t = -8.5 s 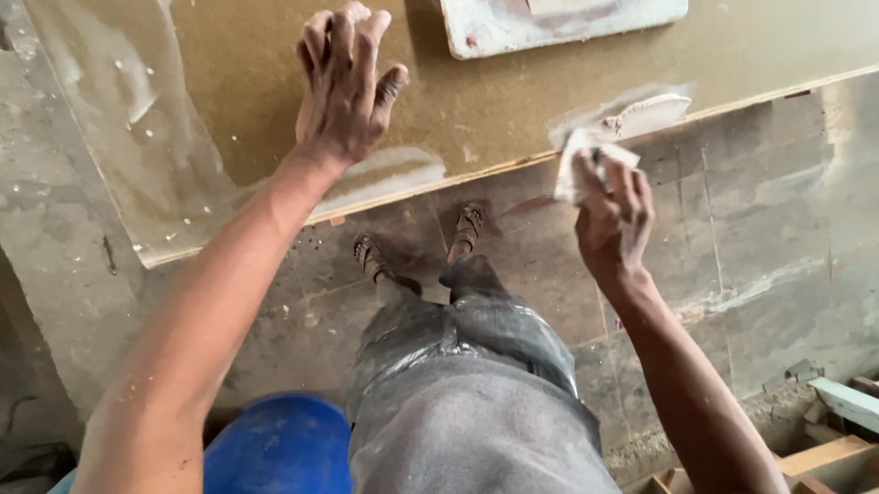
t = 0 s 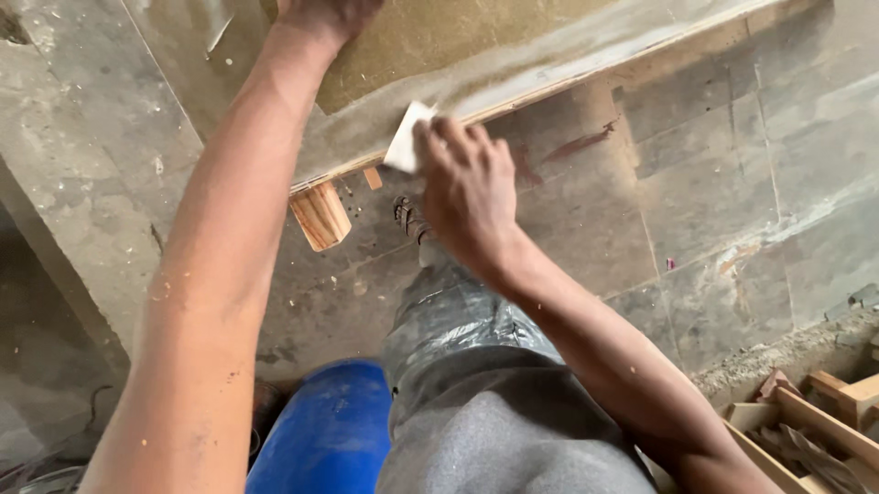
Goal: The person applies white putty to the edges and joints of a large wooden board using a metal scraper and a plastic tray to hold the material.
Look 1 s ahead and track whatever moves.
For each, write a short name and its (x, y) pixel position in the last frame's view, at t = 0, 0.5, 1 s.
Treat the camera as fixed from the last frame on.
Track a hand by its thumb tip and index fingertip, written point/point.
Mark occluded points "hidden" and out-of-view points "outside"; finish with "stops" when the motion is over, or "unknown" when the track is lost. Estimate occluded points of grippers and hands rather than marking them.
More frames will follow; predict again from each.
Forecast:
putty-covered metal scraper: (411, 139) (631, 77) (611, 72)
right hand: (457, 152)/(439, 125) (623, 83)/(621, 54) (622, 107)/(621, 78)

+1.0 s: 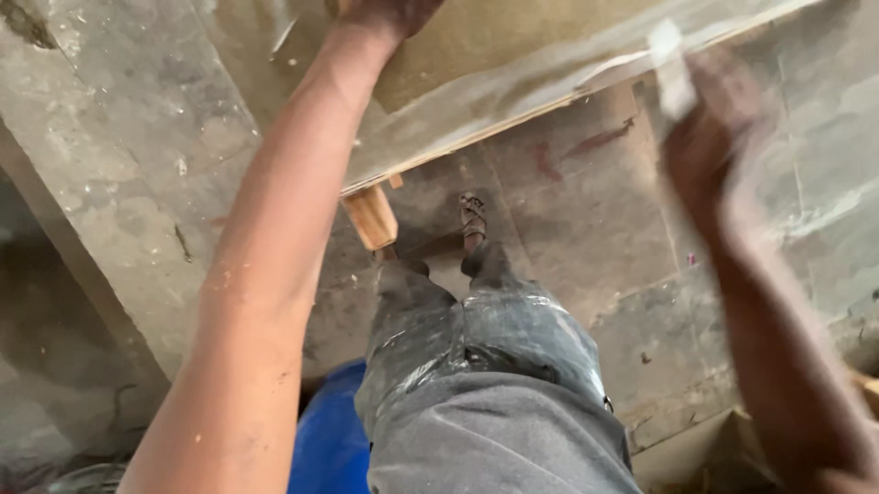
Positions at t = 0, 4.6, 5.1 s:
putty-covered metal scraper: (672, 69) (503, 186) (499, 191)
right hand: (682, 104)/(682, 74) (493, 189)/(518, 187) (484, 201)/(489, 188)

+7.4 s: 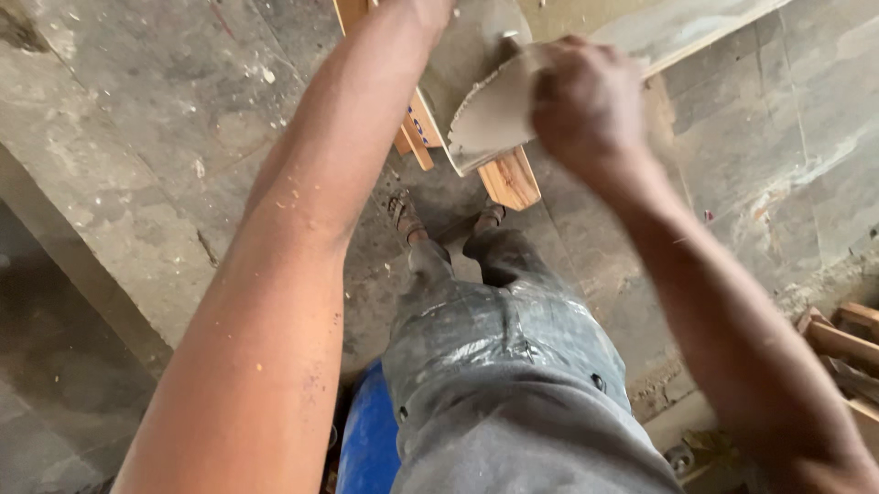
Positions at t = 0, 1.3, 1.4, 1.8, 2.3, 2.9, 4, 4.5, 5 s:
putty-covered metal scraper: (529, 62) outside outside outside outside outside hidden outside outside
left hand: (539, 24)/(533, 1) outside outside outside outside outside outside outside outside
right hand: (560, 80)/(550, 88) outside outside outside outside outside unknown

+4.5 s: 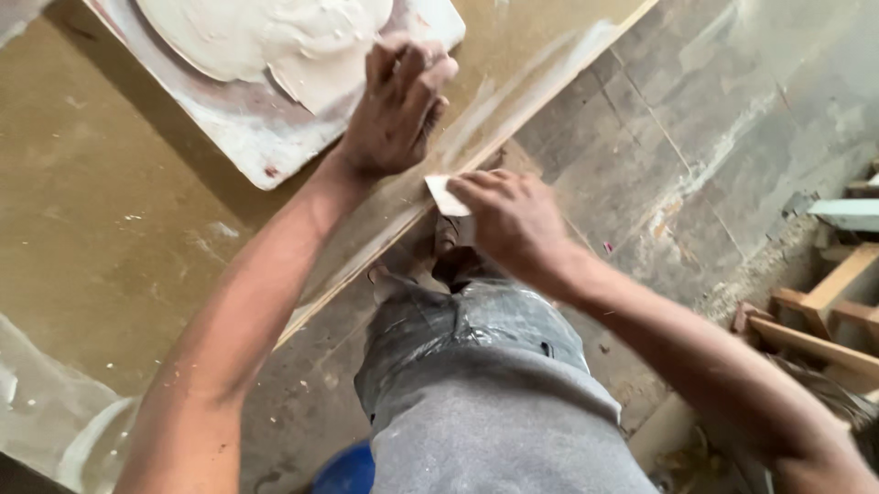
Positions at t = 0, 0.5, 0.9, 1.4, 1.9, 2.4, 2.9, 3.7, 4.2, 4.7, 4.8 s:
putty-covered metal scraper: (449, 196) outside (587, 77) outside outside (562, 40) (559, 56) (561, 125) (491, 147) (475, 163) (482, 169)
left hand: (445, 93)/(452, 66) (456, 112)/(466, 79) (458, 111)/(466, 82) (466, 108)/(472, 74) (460, 112)/(469, 76) (455, 105)/(464, 71) (314, 150)/(306, 130) (280, 152)/(267, 132) (285, 151)/(270, 133) stops
right hand: (481, 178)/(458, 175) outside (655, 63)/(666, 54) outside outside (596, 39)/(595, 58) (558, 85)/(544, 61) (582, 138)/(560, 127) (496, 156)/(499, 123) (491, 181)/(462, 152) (499, 194)/(471, 168)

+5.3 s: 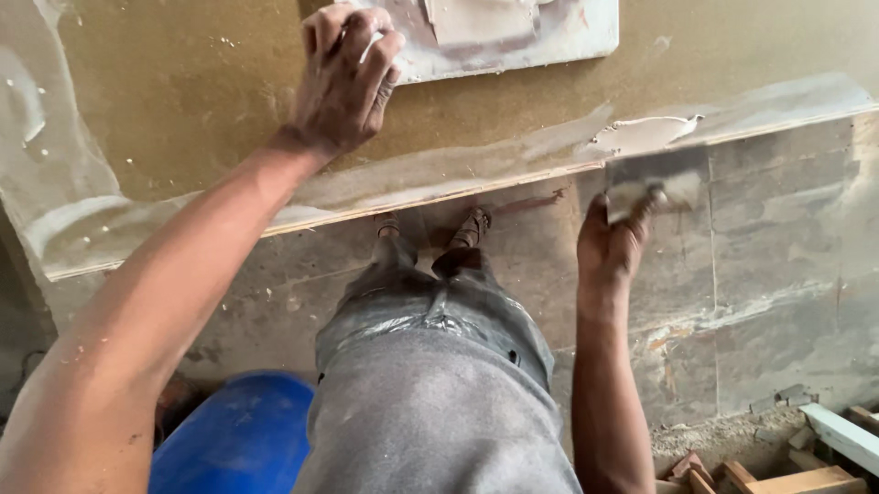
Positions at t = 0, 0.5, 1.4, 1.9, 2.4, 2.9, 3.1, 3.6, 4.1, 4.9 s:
putty-covered metal scraper: (655, 184) (687, 208) (493, 193) outside outside outside outside outside outside outside
left hand: (396, 65)/(398, 43) (398, 72)/(399, 49) (395, 68)/(392, 36) (379, 46)/(374, 3) (328, 34)/outside (331, 28)/outside (335, 37)/outside (352, 53)/outside (346, 50)/outside (352, 48)/outside
right hand: (653, 202)/(648, 184) (691, 225)/(684, 218) (524, 212)/(514, 189) outside outside outside outside outside outside outside

